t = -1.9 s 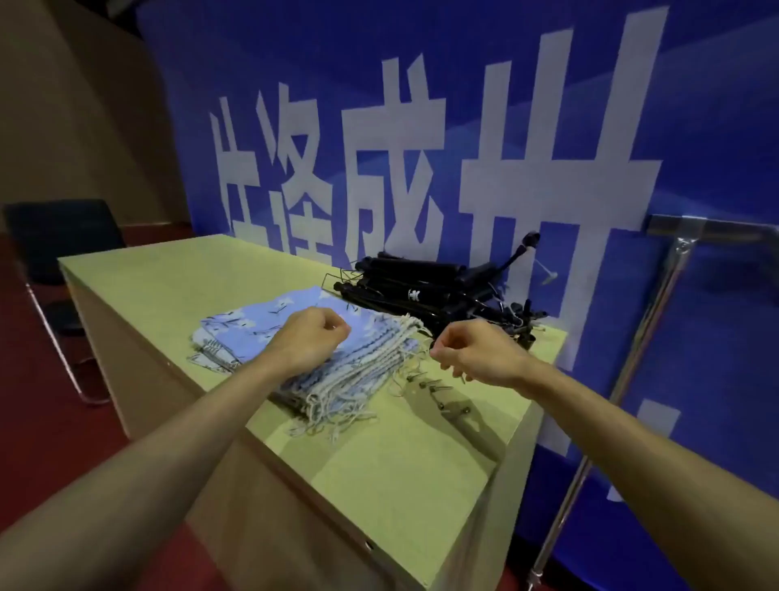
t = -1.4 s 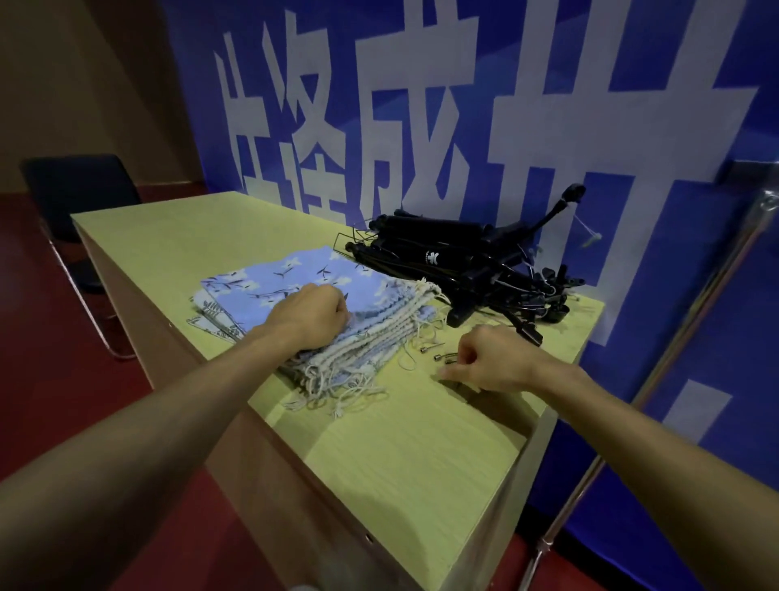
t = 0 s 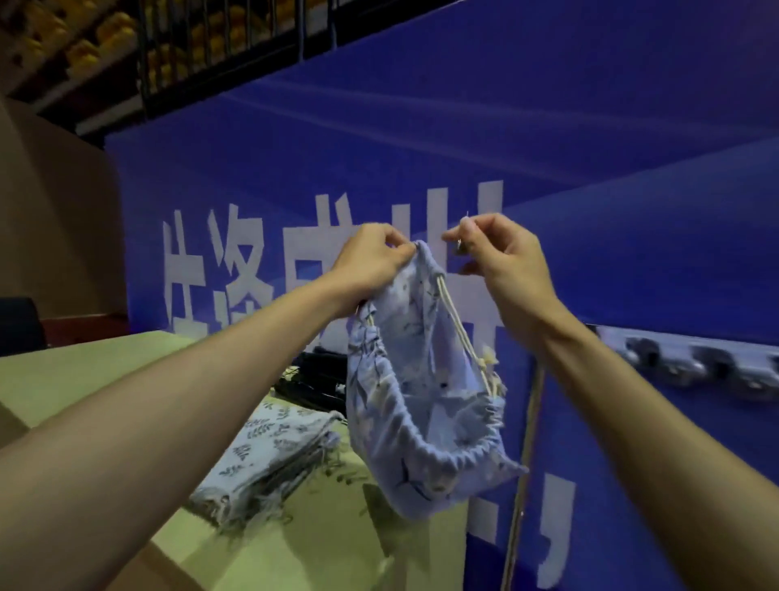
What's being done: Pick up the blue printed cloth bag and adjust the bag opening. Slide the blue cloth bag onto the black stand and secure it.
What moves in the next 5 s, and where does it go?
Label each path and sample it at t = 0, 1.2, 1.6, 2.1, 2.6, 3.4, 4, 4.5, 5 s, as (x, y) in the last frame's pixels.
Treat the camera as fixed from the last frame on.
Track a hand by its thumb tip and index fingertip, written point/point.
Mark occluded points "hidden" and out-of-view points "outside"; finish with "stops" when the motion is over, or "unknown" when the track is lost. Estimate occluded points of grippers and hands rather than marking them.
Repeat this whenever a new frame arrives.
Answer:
blue floral drawstring bag: (420, 408) (556, 546) (686, 563) (568, 550) (421, 569) (414, 497) (410, 489) stops
black hand pump: (331, 361) (331, 361) (331, 361) (331, 361) (331, 361) (351, 366) (351, 363) (357, 348) (374, 305)
left hand: (415, 239)/(415, 253) (498, 446)/(499, 467) (554, 406)/(555, 426) (500, 431)/(490, 450) (401, 438)/(396, 450) (372, 415)/(370, 423) (372, 412)/(369, 423) (368, 404)/(365, 416) (361, 386)/(361, 404)
right hand: (461, 222)/(453, 239) (574, 436)/(583, 448) (640, 441)/(654, 442) (562, 446)/(570, 437) (434, 419)/(446, 434) (376, 365)/(381, 362) (379, 364)/(385, 368) (381, 352)/(391, 343) (406, 328)/(420, 324)

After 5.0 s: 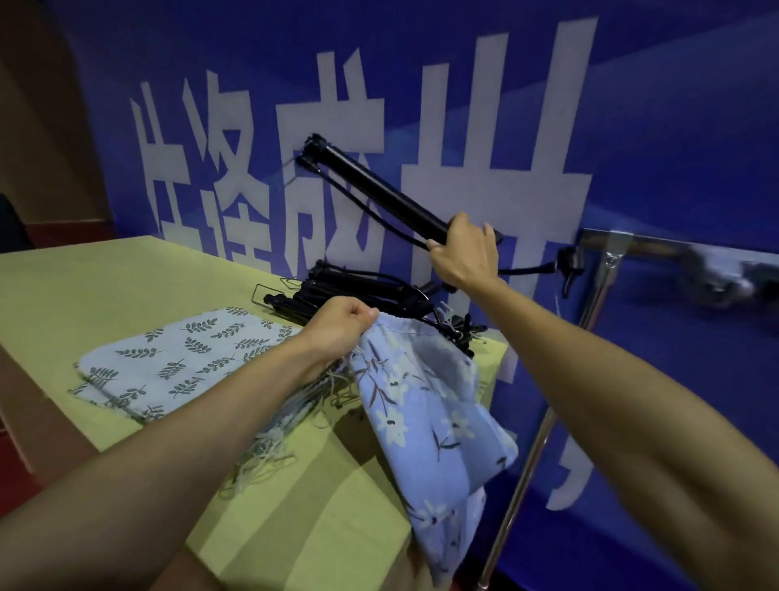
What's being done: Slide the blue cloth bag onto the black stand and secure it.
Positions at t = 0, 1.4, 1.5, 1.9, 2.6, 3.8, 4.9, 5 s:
blue floral drawstring bag: (432, 433) (549, 478) (554, 478) (495, 505) (538, 513) outside (524, 511) (530, 506)
black hand pump: (396, 203) (653, 328) (657, 327) (712, 412) (728, 501) (695, 435) (483, 362) (487, 393)
left hand: (377, 307)/(376, 329) (651, 279)/(629, 309) (645, 289)/(632, 310) (529, 347)/(507, 371) (594, 374)/(569, 391) (667, 465)/(655, 445) (505, 373)/(501, 364) (508, 391)/(493, 380)
right hand: (434, 236)/(452, 232) (597, 383)/(580, 342) (609, 381)/(594, 340) (681, 451)/(685, 433) (713, 515)/(715, 502) (686, 431)/(657, 379) (621, 431)/(622, 452) (629, 399)/(625, 415)

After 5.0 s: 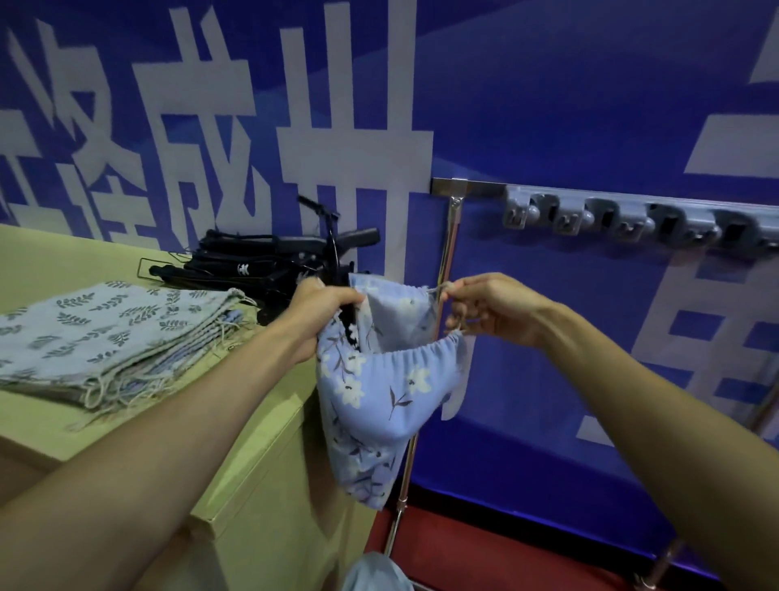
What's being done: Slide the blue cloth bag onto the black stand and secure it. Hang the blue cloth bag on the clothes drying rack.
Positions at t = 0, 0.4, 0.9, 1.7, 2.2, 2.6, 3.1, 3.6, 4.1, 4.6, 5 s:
blue floral drawstring bag: (383, 384) (404, 411) (476, 415) (480, 424) (439, 402) (524, 406) (475, 365) (488, 379) (474, 378) stops
black hand pump: (343, 305) (383, 347) (409, 337) (485, 279) (451, 315) (485, 332) (484, 325) (496, 348) (469, 338) stops
left hand: (362, 302)/(355, 300) (402, 333)/(390, 344) (420, 304)/(399, 298) (480, 284)/(476, 291) (472, 281)/(480, 265) (498, 195)/(512, 209) (499, 199)/(507, 211) (499, 236)/(511, 246) (444, 237)/(456, 246) (240, 286)/(247, 285) (169, 329)/(166, 341)
right hand: (446, 294)/(441, 304) (435, 234)/(427, 240) (446, 217)/(436, 229) (501, 169)/(490, 178) (495, 154)/(492, 179) (533, 173)/(532, 195) (529, 194)/(532, 201) (528, 225)/(526, 226) (495, 217)/(482, 214) (309, 283)/(306, 286) (249, 349)/(258, 345)

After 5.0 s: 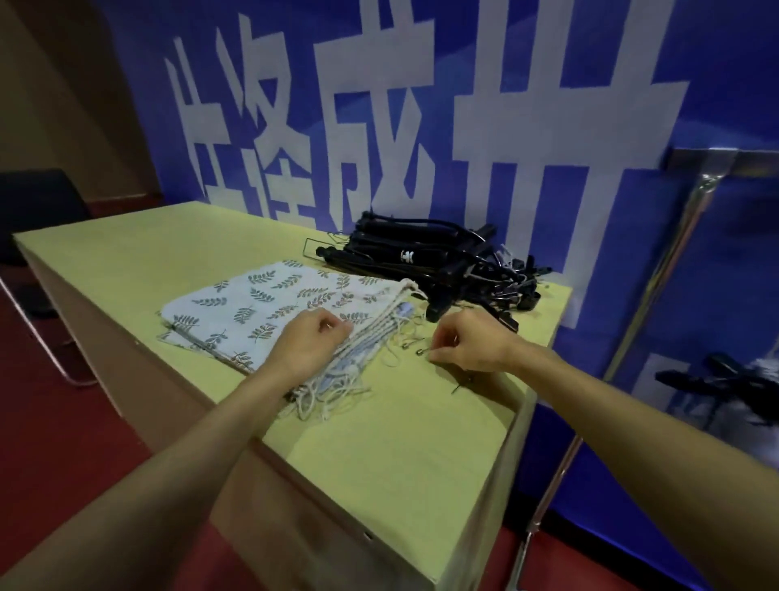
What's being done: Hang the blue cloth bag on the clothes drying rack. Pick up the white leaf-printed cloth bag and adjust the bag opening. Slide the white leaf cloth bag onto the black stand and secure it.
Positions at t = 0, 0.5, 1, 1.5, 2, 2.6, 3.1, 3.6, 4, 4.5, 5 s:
white leaf-print drawstring bag: (268, 307) (264, 308) (271, 314) (267, 289) (446, 171) outside outside (601, 465) (533, 393) (510, 376) (524, 386)
black hand pump: (405, 255) (405, 255) (405, 255) (405, 255) (405, 255) (405, 255) (405, 255) (405, 255) (405, 255) (406, 258) (406, 209)
small metal inflation needle: hidden (418, 348) (345, 297) (341, 282) hidden hidden hidden hidden hidden hidden hidden
left hand: (353, 323)/(346, 333) (336, 317)/(332, 341) (287, 269)/(282, 299) (236, 204)/(264, 214) (374, 33)/(385, 35) (706, 246)/(730, 251) (696, 277)/(689, 298) (518, 291)/(504, 314) (461, 305)/(456, 316) (446, 310)/(450, 318) (437, 301)/(460, 293)
right hand: (427, 353)/(434, 348) (426, 341)/(426, 345) (346, 291)/(350, 304) (343, 277)/(349, 287) (535, 1)/(530, 33) outside outside (556, 249)/(565, 265) (454, 248)/(461, 250) (428, 264)/(435, 257) (439, 222)/(445, 201)

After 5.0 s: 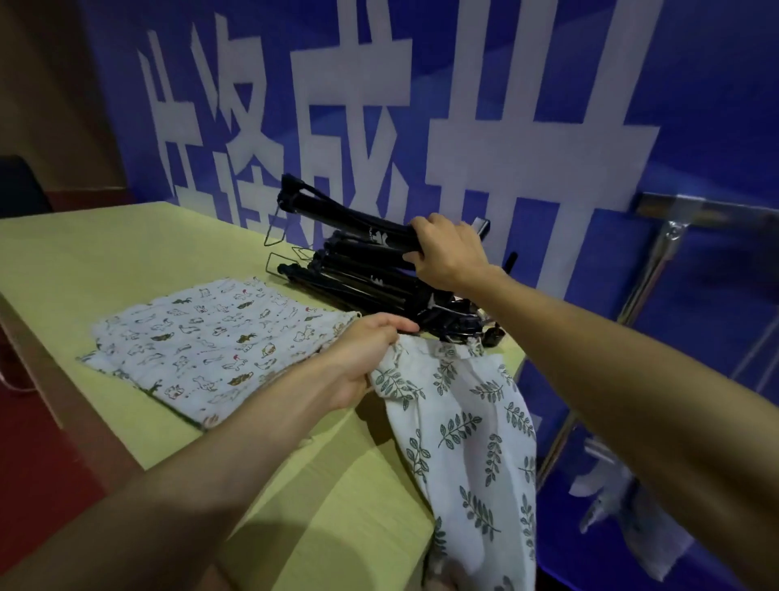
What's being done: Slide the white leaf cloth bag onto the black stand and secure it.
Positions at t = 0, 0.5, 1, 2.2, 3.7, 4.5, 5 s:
white leaf-print drawstring bag: (469, 457) (472, 462) (488, 462) (575, 546) (581, 500) (668, 572) outside
black hand pump: (371, 232) (431, 191) (526, 253) (768, 416) outside outside outside
left hand: (393, 337)/(418, 329) (399, 295)/(405, 302) (359, 159)/(409, 206) (587, 369)/(553, 397) (552, 294)/(566, 302) outside outside
right hand: (403, 250)/(412, 227) (517, 239)/(522, 212) (609, 332)/(624, 309) (686, 409)/(720, 427) outside outside outside

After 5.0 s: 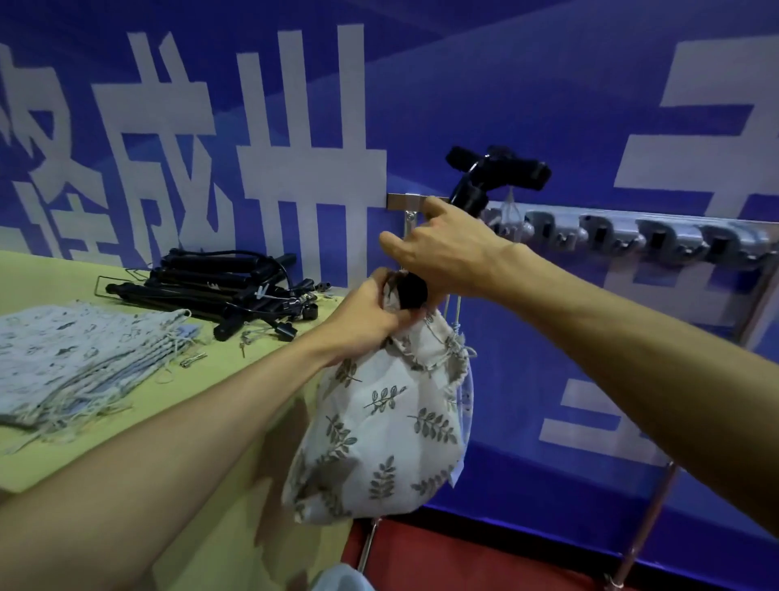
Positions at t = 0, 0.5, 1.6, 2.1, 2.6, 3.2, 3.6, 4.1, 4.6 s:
white leaf-print drawstring bag: (383, 426) (358, 416) (324, 401) (321, 403) (338, 412) (348, 418) (337, 422) (341, 417) (328, 429)
black hand pump: (414, 288) (337, 268) (315, 291) (316, 291) (337, 296) (326, 301) (312, 307) (301, 313) (285, 312)
left hand: (424, 312)/(412, 283) (358, 309)/(345, 290) (348, 303)/(333, 292) (345, 304)/(324, 297) (350, 314)/(336, 311) (356, 322)/(333, 313) (331, 326)/(319, 320) (317, 332)/(308, 329) (312, 335)/(296, 328)
right hand: (417, 287)/(401, 243) (397, 334)/(410, 320) (346, 361)/(341, 351) (355, 323)/(357, 335) (400, 318)/(406, 325) (377, 339)/(398, 345) (372, 340)/(383, 352) (354, 309)/(351, 323) (358, 318)/(362, 331)

